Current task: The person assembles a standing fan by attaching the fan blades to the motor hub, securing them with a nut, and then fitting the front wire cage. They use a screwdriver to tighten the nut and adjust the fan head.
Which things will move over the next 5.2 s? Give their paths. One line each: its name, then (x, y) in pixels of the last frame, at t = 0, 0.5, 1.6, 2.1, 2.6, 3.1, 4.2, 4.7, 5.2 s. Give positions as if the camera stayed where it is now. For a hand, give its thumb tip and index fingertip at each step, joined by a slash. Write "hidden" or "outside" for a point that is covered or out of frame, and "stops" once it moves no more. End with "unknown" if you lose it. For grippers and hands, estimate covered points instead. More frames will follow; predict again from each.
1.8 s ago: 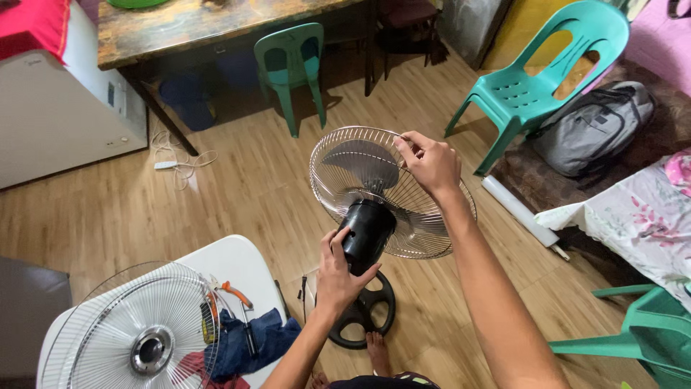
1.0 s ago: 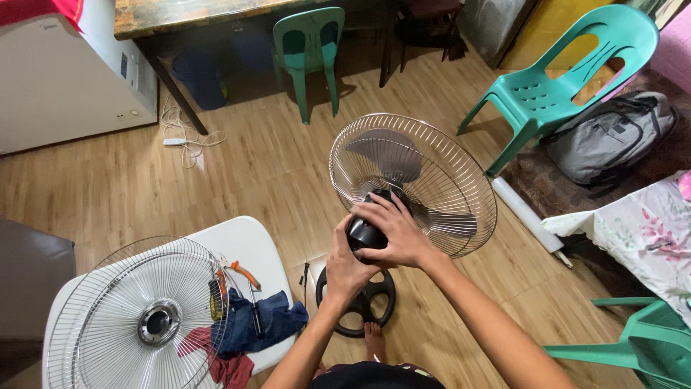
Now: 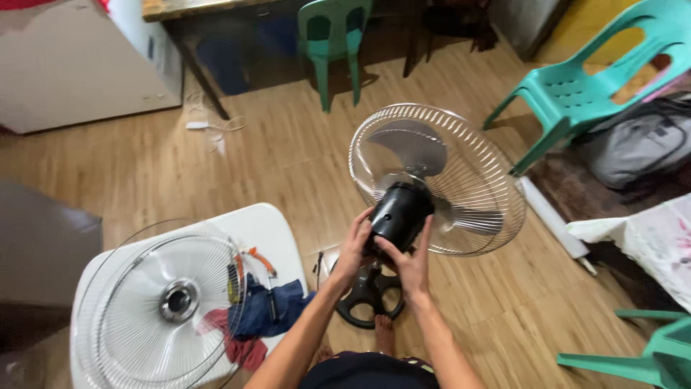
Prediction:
black-handled screwdriver: (271, 300) (271, 300) (271, 300) (271, 300) (271, 300) (271, 300) (271, 300) (268, 291) (350, 284)
small metal screw: hidden hidden hidden (362, 268) (371, 257) (376, 253) (374, 261) hidden hidden
left hand: (364, 223)/(370, 210) (296, 277)/(293, 277) (295, 266)/(292, 266) (358, 275)/(359, 271) (369, 261)/(371, 257) (373, 255)/(374, 252) (368, 267)/(363, 268) (276, 299)/(262, 295) (340, 301)/(343, 291)

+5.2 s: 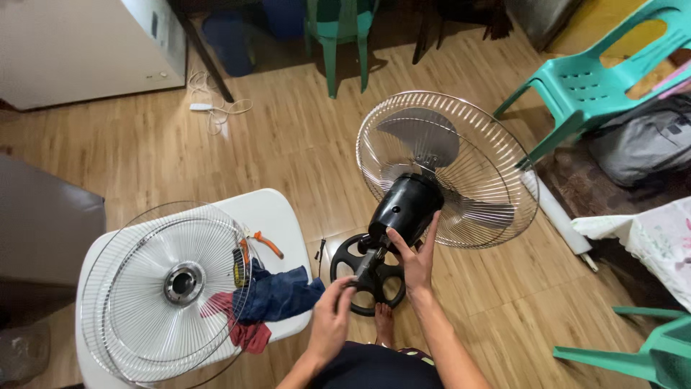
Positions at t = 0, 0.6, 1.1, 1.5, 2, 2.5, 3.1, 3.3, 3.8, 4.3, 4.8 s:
left hand: (349, 291)/(352, 281) (362, 276)/(363, 267) (365, 275)/(366, 266) (364, 275)/(365, 267) (365, 276)/(367, 269) (365, 275)/(366, 268) (356, 269)/(373, 274) (359, 269)/(362, 275) (361, 272)/(362, 277) stops

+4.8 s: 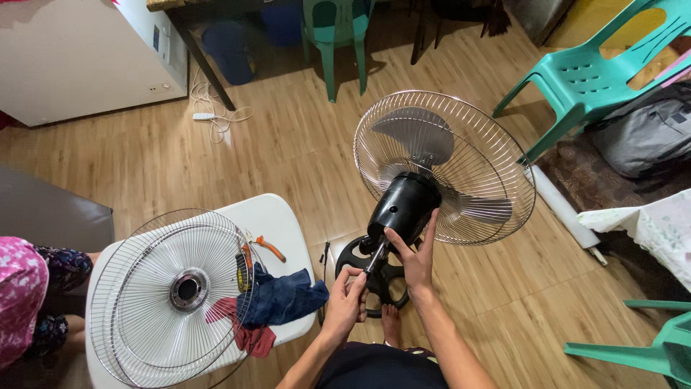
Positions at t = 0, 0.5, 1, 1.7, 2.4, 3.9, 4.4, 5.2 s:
black-handled screwdriver: (365, 272) (366, 273) (364, 274) (367, 275) (363, 269) (361, 266) (365, 262) (367, 257)
left hand: (363, 275)/(366, 278) (363, 275)/(366, 278) (355, 270)/(370, 275) (362, 270)/(373, 281) (360, 264)/(367, 283) (359, 260)/(362, 275) (362, 260)/(361, 276) (366, 260)/(360, 273)
right hand: (388, 233)/(436, 206) (389, 233)/(436, 207) (388, 233)/(435, 207) (388, 232)/(434, 207) (387, 232)/(434, 206) (384, 221)/(432, 213) (388, 221)/(435, 212) (392, 218)/(436, 211)

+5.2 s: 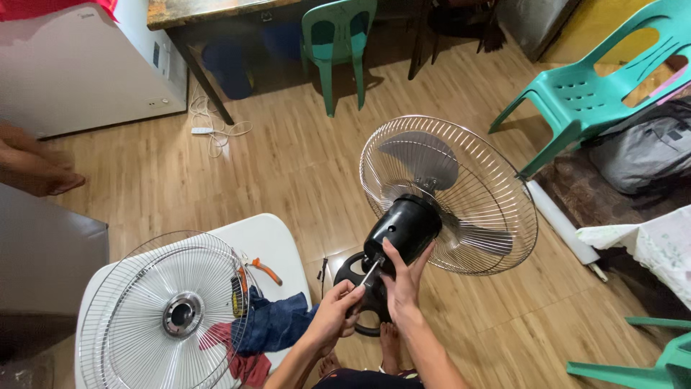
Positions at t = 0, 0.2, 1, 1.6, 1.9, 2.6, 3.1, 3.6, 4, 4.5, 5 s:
left hand: (359, 288)/(353, 301) (360, 286)/(353, 300) (359, 291)/(347, 291) (355, 285)/(358, 301) (354, 281)/(354, 297) (349, 280)/(352, 299) (357, 285)/(362, 311) (350, 276)/(351, 299) (349, 285)/(351, 303) (347, 288)/(349, 302) (355, 283)/(350, 292)
right hand: (386, 247)/(432, 237) (386, 245)/(430, 234) (387, 247)/(430, 238) (386, 247)/(429, 238) (385, 247)/(428, 238) (385, 248)/(429, 239) (383, 250)/(427, 239) (379, 247)/(424, 241) (377, 252)/(424, 242) (397, 251)/(415, 247) (410, 245)/(406, 236)

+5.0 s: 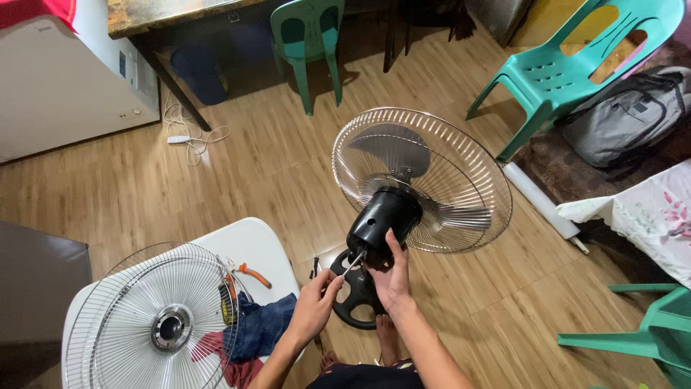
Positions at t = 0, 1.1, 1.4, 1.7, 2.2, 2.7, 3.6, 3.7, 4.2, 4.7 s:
black-handled screwdriver: (341, 278) (345, 280) (341, 277) (343, 277) (353, 280) (347, 281) (345, 277) (340, 278) (337, 283) (267, 319)
left hand: (340, 278)/(336, 288) (351, 285)/(340, 277) (340, 269)/(347, 287) (345, 282)/(332, 287) (346, 278)/(355, 295) (341, 274)/(346, 288) (347, 282)/(342, 286) (346, 283)/(335, 281) (335, 283)/(333, 288) (276, 320)/(264, 321)
right hand: (391, 235)/(388, 228) (386, 232)/(376, 242) (371, 230)/(390, 226) (376, 229)/(394, 223) (380, 230)/(397, 225) (377, 231)/(396, 225) (375, 230)/(398, 226) (375, 230)/(398, 226) (372, 232)/(396, 229) (371, 235)/(390, 232)

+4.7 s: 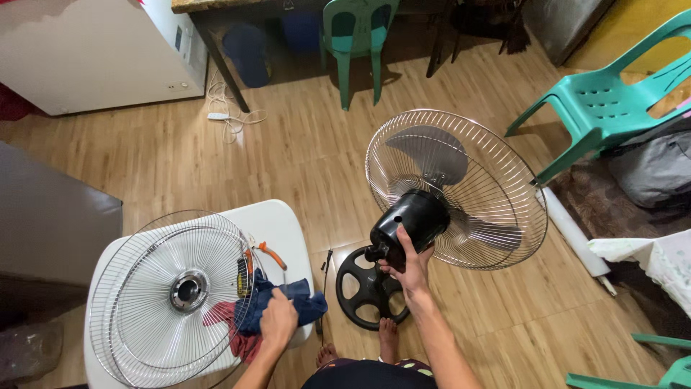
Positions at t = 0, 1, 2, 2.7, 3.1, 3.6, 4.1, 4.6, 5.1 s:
standing fan with black motor housing: (419, 216) (418, 214) (425, 212) (419, 214) (417, 213) (415, 219) (419, 217) (405, 225) (408, 222)
left hand: (290, 298)/(279, 298) (418, 260)/(396, 204) (423, 254)/(389, 206) (424, 252)/(389, 208) (427, 249)/(386, 211) (422, 261)/(380, 219) (410, 272)/(367, 224) (377, 280)/(347, 244) (279, 301)/(265, 299)
right hand: (399, 230)/(416, 231) (432, 221)/(422, 221) (495, 184)/(474, 187) (489, 214)/(469, 217) (494, 220)/(472, 224) (484, 213)/(463, 217) (574, 255)/(571, 247) (374, 262)/(398, 197) (382, 261)/(400, 202)

